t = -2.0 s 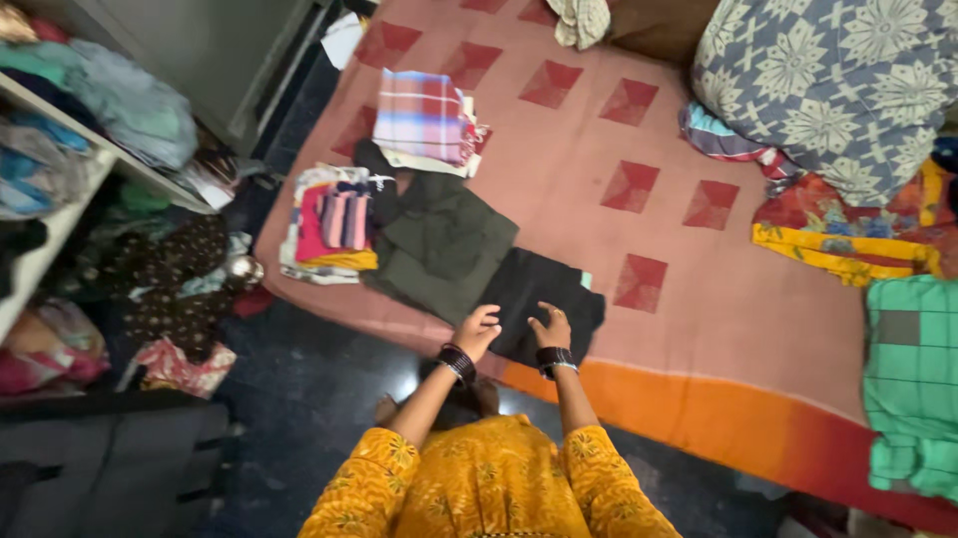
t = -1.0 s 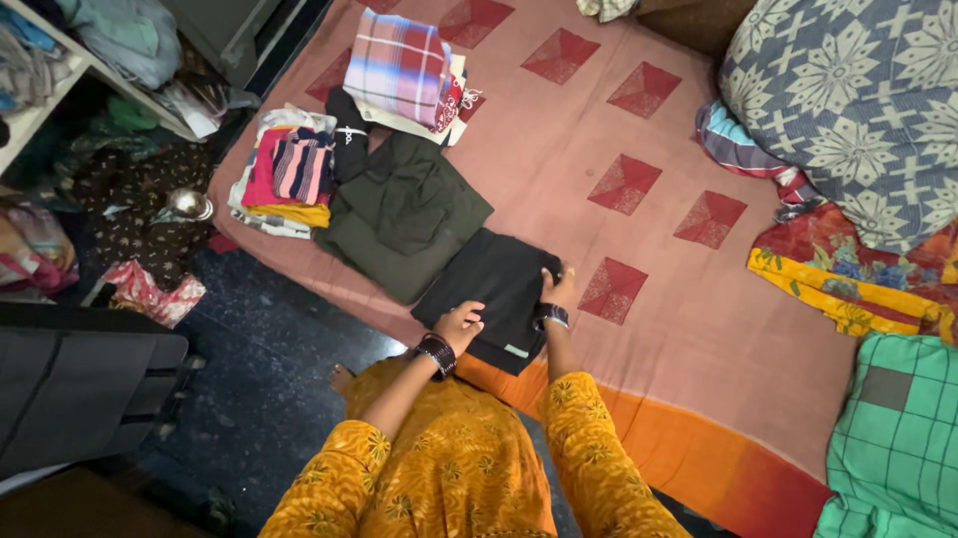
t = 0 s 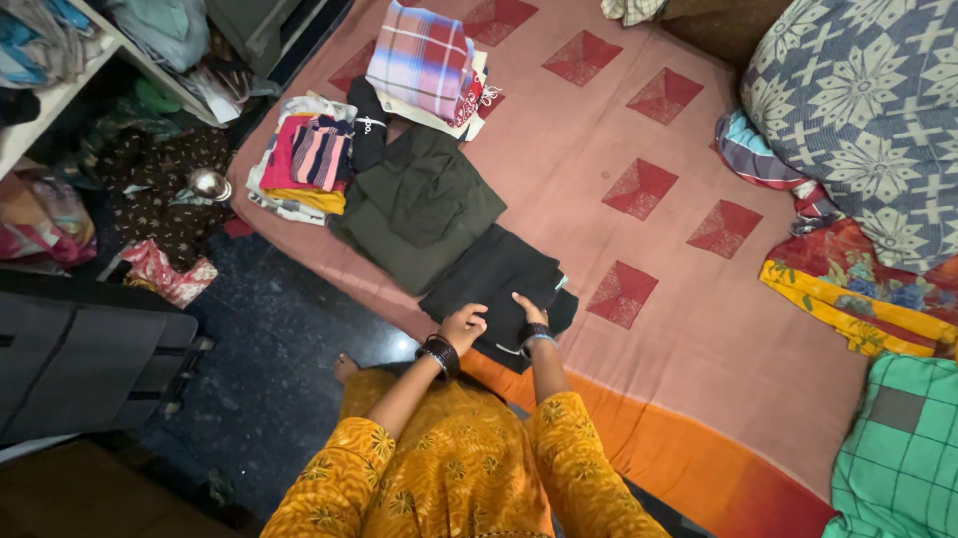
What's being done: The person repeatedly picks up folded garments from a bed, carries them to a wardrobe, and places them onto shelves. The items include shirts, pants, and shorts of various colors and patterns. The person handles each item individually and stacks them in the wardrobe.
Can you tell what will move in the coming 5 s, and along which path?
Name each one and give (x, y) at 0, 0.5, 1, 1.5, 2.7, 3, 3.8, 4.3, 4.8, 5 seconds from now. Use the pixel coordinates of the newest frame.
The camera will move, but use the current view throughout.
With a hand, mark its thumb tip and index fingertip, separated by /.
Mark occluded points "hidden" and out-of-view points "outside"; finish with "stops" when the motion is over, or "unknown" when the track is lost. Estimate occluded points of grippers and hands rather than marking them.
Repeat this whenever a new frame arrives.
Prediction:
folded black shorts: (497, 287) (491, 283) (416, 308) (316, 338) outside outside outside outside stops
left hand: (484, 325)/(485, 307) (457, 307)/(453, 297) (353, 304)/(397, 291) (292, 343)/(296, 326) outside outside outside outside (88, 182)/(71, 158) (144, 200)/(128, 175)
right hand: (516, 290)/(525, 296) (509, 265)/(522, 252) (468, 285)/(462, 266) (368, 316)/(369, 296) outside outside outside outside (65, 167)/(53, 152) (146, 175)/(135, 157)

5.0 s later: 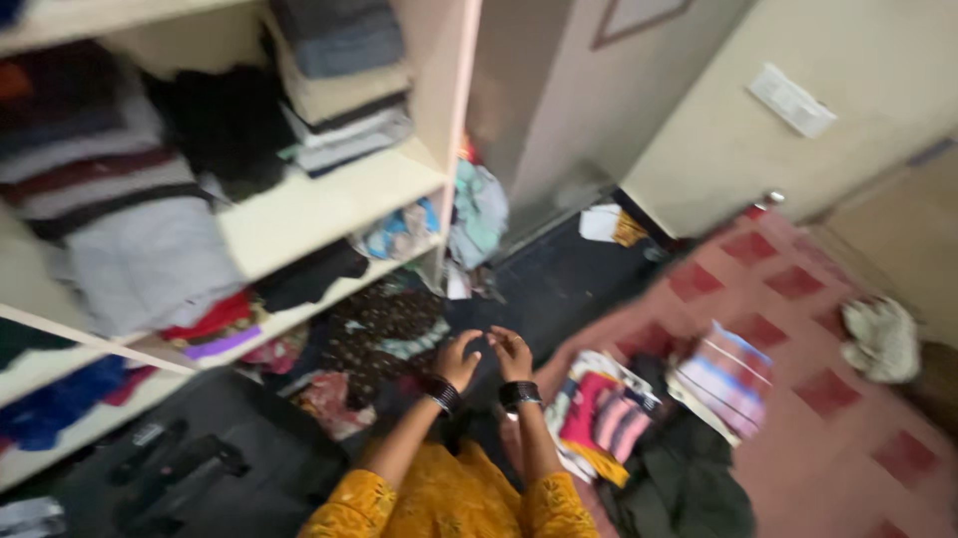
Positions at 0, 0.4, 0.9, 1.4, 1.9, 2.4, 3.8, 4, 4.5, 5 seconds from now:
folded black pants: outside outside outside outside outside outside (449, 422) (431, 380) (353, 272) (244, 132)
left hand: (478, 352)/(478, 331) (536, 417)/(539, 397) (617, 516)/(625, 501) outside outside outside (413, 417)/(431, 411) (393, 376)/(412, 372) (313, 278)/(305, 278) (203, 136)/(206, 139)
right hand: (493, 337)/(492, 321) (570, 418)/(571, 407) outside/(666, 532) outside outside outside (484, 398)/(489, 371) (461, 361)/(458, 333) (385, 261)/(388, 243) (287, 116)/(287, 89)

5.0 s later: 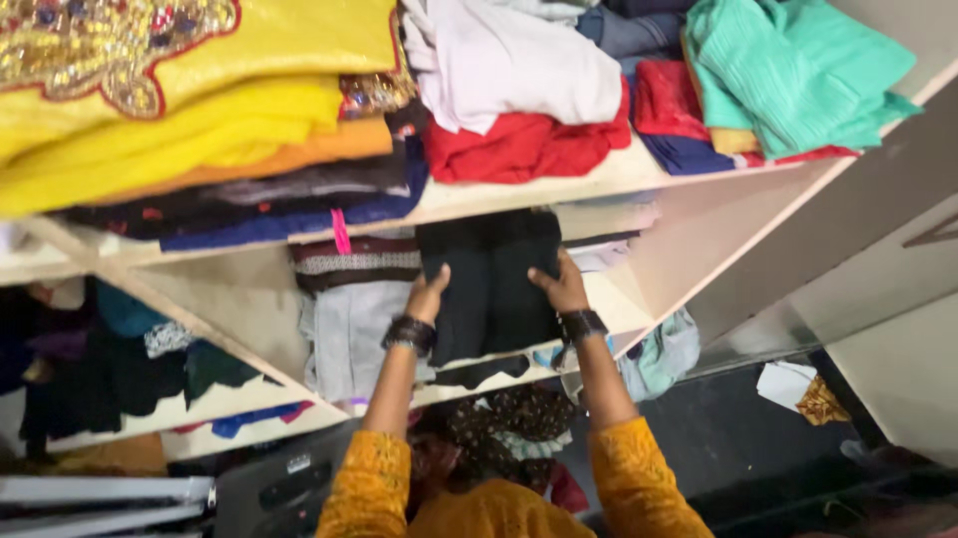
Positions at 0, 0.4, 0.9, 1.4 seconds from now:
folded black pants: (489, 284) (475, 259) hidden hidden
left hand: (447, 269)/(444, 263) (441, 211)/(433, 200) (460, 277)/(453, 265) (452, 279)/(454, 265)
right hand: (532, 275)/(541, 248) (533, 221)/(540, 207) (505, 294)/(508, 271) (512, 277)/(510, 260)

